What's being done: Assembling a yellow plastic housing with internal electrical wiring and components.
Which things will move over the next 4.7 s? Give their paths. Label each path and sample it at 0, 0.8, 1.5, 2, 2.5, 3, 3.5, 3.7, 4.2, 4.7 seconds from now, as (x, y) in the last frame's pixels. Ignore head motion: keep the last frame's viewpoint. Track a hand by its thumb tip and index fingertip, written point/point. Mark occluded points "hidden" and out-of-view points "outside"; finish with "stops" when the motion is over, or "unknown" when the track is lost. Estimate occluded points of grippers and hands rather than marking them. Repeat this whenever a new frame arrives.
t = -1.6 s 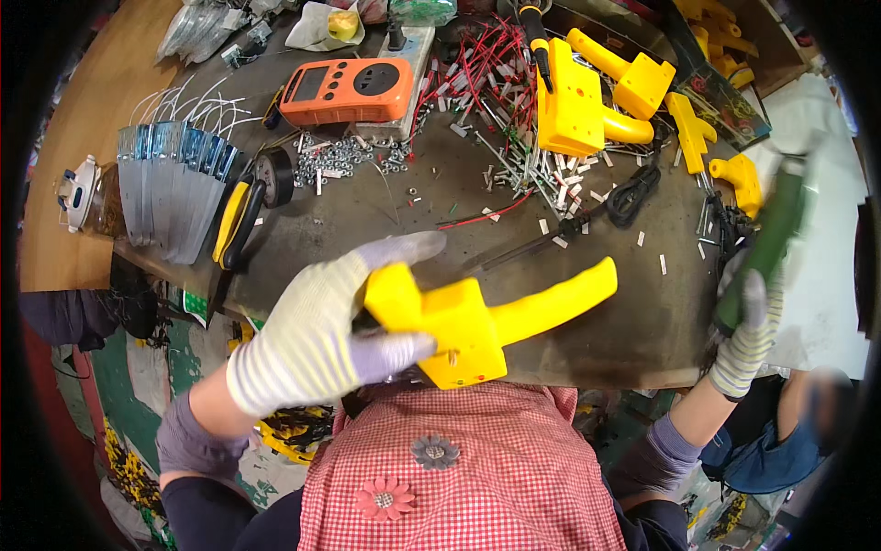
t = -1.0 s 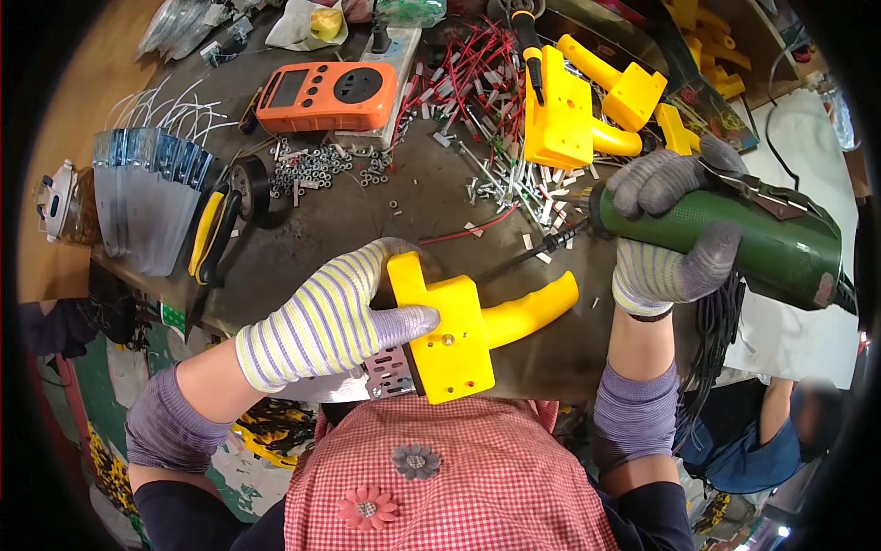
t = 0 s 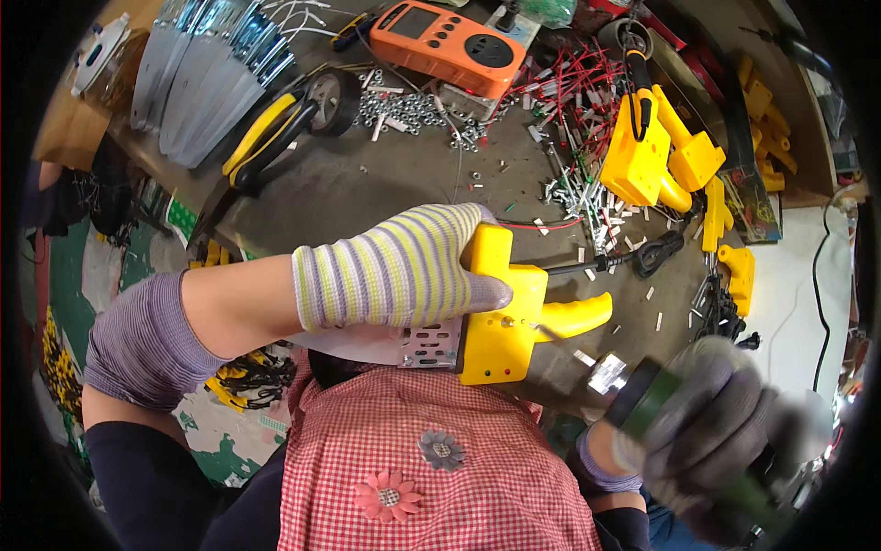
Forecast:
yellow housing with metal plate and wiring: (501, 325) (511, 324) (517, 325) (526, 315) (520, 303) (535, 321) (528, 317) (520, 301) stops
green electric screwdriver: (695, 441) (622, 457) (652, 469) (730, 450) (729, 289) (740, 412) (730, 420) (725, 398) (727, 337) (732, 336)
left hand: (499, 299)/(487, 254) (511, 298)/(489, 243) (516, 300)/(499, 249) (520, 296)/(510, 234) (508, 277)/(511, 196) (560, 309)/(571, 261) (523, 315)/(547, 273) (466, 350)/(472, 221) (467, 356)/(477, 243) (465, 350)/(477, 239)
right hand: (728, 510)/(755, 445) outside/(637, 526) outside/(658, 480) (754, 449)/(796, 308) (743, 303)/(738, 206) (760, 506)/(797, 379) (745, 505)/(819, 394) (718, 511)/(809, 312) (743, 411)/(702, 246) (773, 391)/(700, 208)

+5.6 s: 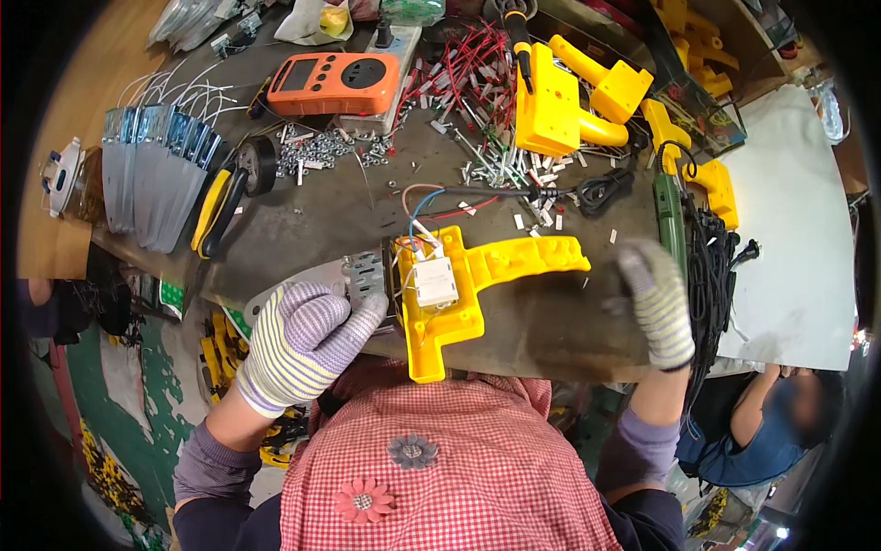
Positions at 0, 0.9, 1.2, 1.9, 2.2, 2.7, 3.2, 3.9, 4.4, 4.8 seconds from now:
yellow housing with metal plate and wiring: (439, 287) (457, 282) (458, 281) (458, 291) (457, 291) (456, 296) (441, 287) stops
black power cord: (600, 191) (579, 281) (570, 290) (630, 240) (629, 239) (630, 245) (636, 246) (635, 251) (545, 291) (631, 260)
left hand: (350, 326)/(380, 300) (457, 309)/(472, 278) (458, 327)/(467, 301) (448, 285)/(465, 266) (460, 317)/(473, 292) (458, 300)/(471, 288) (458, 359)/(461, 301) (447, 354)/(456, 301) (452, 358)/(459, 303) (447, 352)/(460, 300)
right hand: (625, 256)/(620, 255) (581, 286)/(589, 264) (582, 295)/(588, 277) (534, 275)/(528, 250) (525, 274)/(520, 254) (518, 267)/(512, 251) (519, 272)/(515, 246) (479, 251)/(456, 232) (554, 211)/(545, 187) (683, 127)/(675, 114)

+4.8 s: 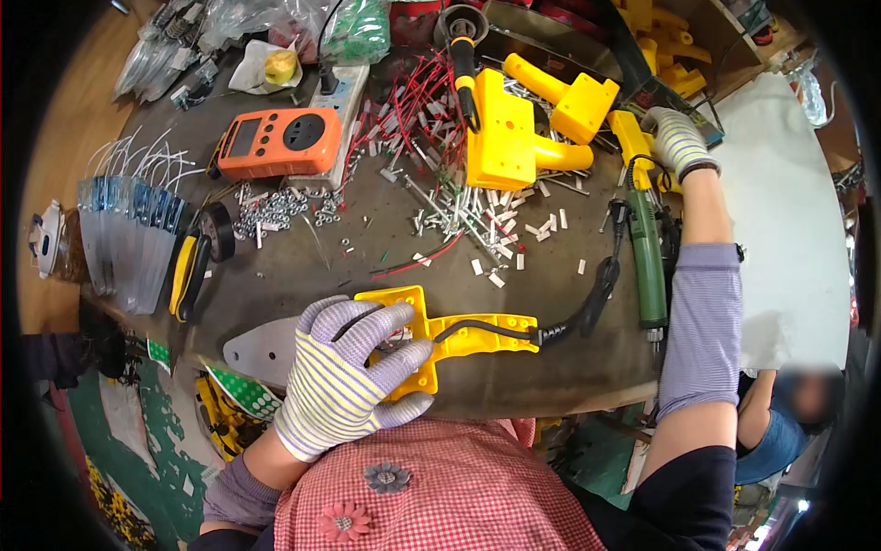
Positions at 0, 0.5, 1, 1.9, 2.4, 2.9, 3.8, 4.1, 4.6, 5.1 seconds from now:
yellow housing with metal plate and wiring: (407, 340) (404, 343) (404, 342) (395, 348) (411, 344) (408, 343) (443, 346) (437, 341) (441, 345) (398, 350)
yellow housing cover half: (633, 146) (671, 119) (792, 254) (473, 396) (406, 361) (410, 351) (403, 343) (401, 338) (432, 341) (400, 350)
black power cord: (600, 292) (600, 292) (600, 292) (600, 292) (600, 292) (600, 292) (629, 279) (627, 279) (618, 233) (618, 233)
left hand: (415, 400)/(421, 353) (414, 391)/(422, 347) (399, 373)/(420, 343) (392, 399)/(401, 345) (420, 433)/(442, 317) (406, 422)/(428, 315) (440, 379)/(446, 313) (431, 379)/(439, 315) (433, 366)/(452, 307) (385, 372)/(374, 298)
right hand: (656, 134)/(648, 121) (687, 127)/(694, 99) (733, 205)/(764, 182) (470, 379)/(490, 322) (457, 329)/(456, 294) (480, 339)/(481, 298) (533, 365)/(524, 337) (522, 361)/(523, 337) (496, 331)/(507, 317) (463, 299)/(469, 275)

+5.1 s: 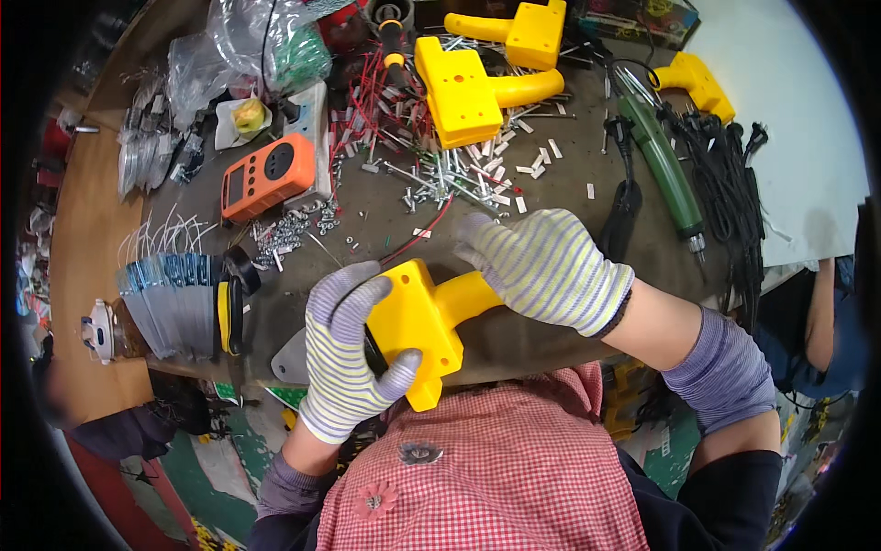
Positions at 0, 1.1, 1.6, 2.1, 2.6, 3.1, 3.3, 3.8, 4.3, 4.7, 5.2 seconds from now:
long silver screw: hidden hidden (424, 246) (424, 256) (424, 267) stops
left hand: (413, 349)/(378, 282) (411, 173)/(390, 152) (413, 241)/(421, 231) (463, 273)/(472, 250) (340, 241)/(341, 221) (369, 230)/(365, 221) (365, 279)/(357, 263) (364, 249)/(357, 237) (376, 213)/(368, 212) (379, 335)/(366, 322) (397, 368)/(395, 347)
right hand: (472, 260)/(471, 235) (519, 219)/(522, 198) (509, 349)/(497, 339) (504, 311)/(487, 291) (418, 193)/(394, 189) (419, 212)/(383, 180) (426, 219)/(390, 197) (426, 251)/(401, 208) (413, 269)/(391, 232) (424, 214)/(421, 209) (470, 366)/(452, 341)

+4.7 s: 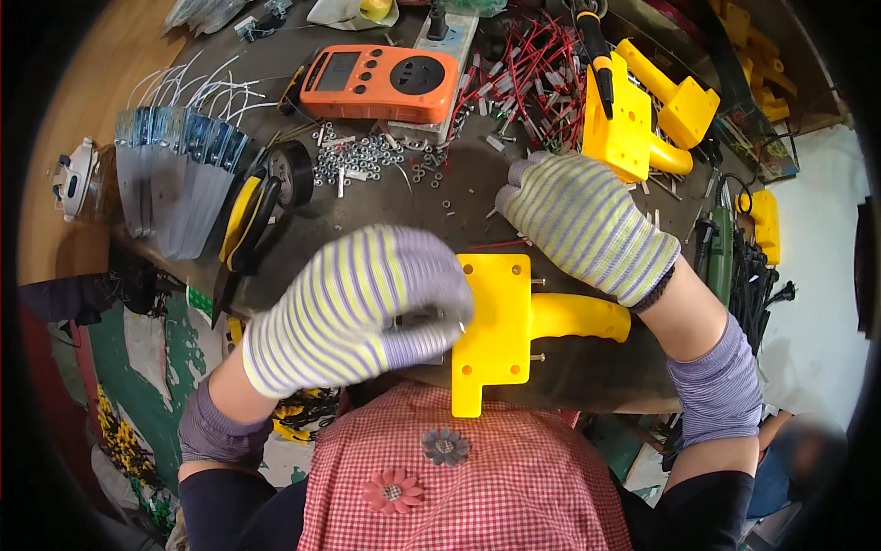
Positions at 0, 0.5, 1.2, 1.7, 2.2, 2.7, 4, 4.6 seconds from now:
yellow housing with metal plate and wiring: (491, 320) (491, 320) (491, 320) (491, 320) (491, 320) (491, 320) (468, 313) (476, 312)
green electric screwdriver: (721, 262) (721, 262) (721, 262) (721, 262) (721, 262) (721, 262) (784, 351) (742, 446)
yellow housing cover half: (493, 318) (493, 318) (493, 318) (493, 318) (493, 318) (493, 318) (463, 288) (469, 292)
left hand: (457, 331)/(454, 314) (456, 370)/(472, 352) (485, 202)/(504, 187) (473, 213)/(490, 199) (442, 232)/(463, 215) (541, 253)/(564, 243) (573, 346)/(592, 298) (576, 338)/(573, 307)
right hand: (526, 214)/(523, 206) (534, 393)/(528, 364) (537, 388)/(541, 375) (528, 395)/(528, 378) (543, 220)/(552, 200) (593, 239)/(597, 220) (782, 372)/(786, 288) (701, 473)/(725, 370)

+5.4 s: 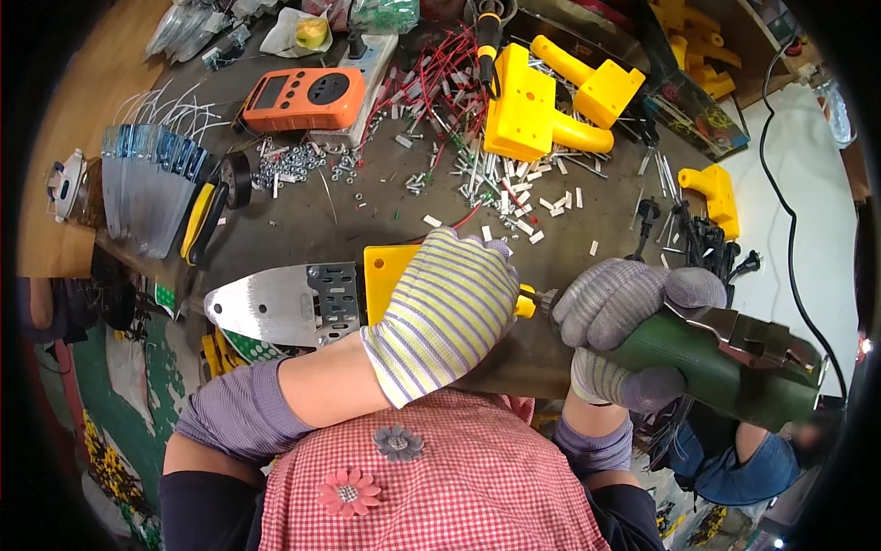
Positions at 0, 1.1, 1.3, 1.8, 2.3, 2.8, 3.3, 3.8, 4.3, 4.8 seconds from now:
yellow housing with metal plate and wiring: (396, 300) (423, 298) (419, 301) (423, 301) (426, 301) (435, 337) (440, 348) (444, 346) (443, 343) (430, 322)
green electric screwdriver: (695, 358) (480, 535) (430, 527) (415, 549) (362, 532) outside (341, 515) (443, 487) (437, 475) (698, 314)
yellow housing cover half: (390, 282) (427, 297) (423, 300) (428, 299) (430, 300) (439, 335) (443, 351) (448, 345) (447, 343) (433, 320)
long silver screw: hidden (463, 262) (459, 263) (459, 264) (463, 266) (479, 301) (486, 303) (492, 306) (489, 301) (483, 287)
long silver screw: hidden (445, 339) (434, 342) (426, 345) (425, 347) (431, 379) (441, 375) (450, 371) (452, 367) (458, 356)
left hand: (500, 320)/(490, 285) (422, 296)/(394, 242) (414, 302)/(397, 235) (423, 302)/(406, 235) (429, 301)/(410, 243) (427, 334)/(426, 267) (423, 348)/(447, 283) (430, 344)/(437, 280) (429, 345)/(436, 278) (417, 316)/(414, 250)
right hand: (662, 405)/(689, 246) (547, 546)/(527, 466) (517, 538)/(495, 454) outside/(500, 536) outside/(426, 495) outside/(471, 515) (445, 545)/(397, 456) (529, 532)/(552, 414) (545, 492)/(503, 413) (805, 331)/(784, 285)

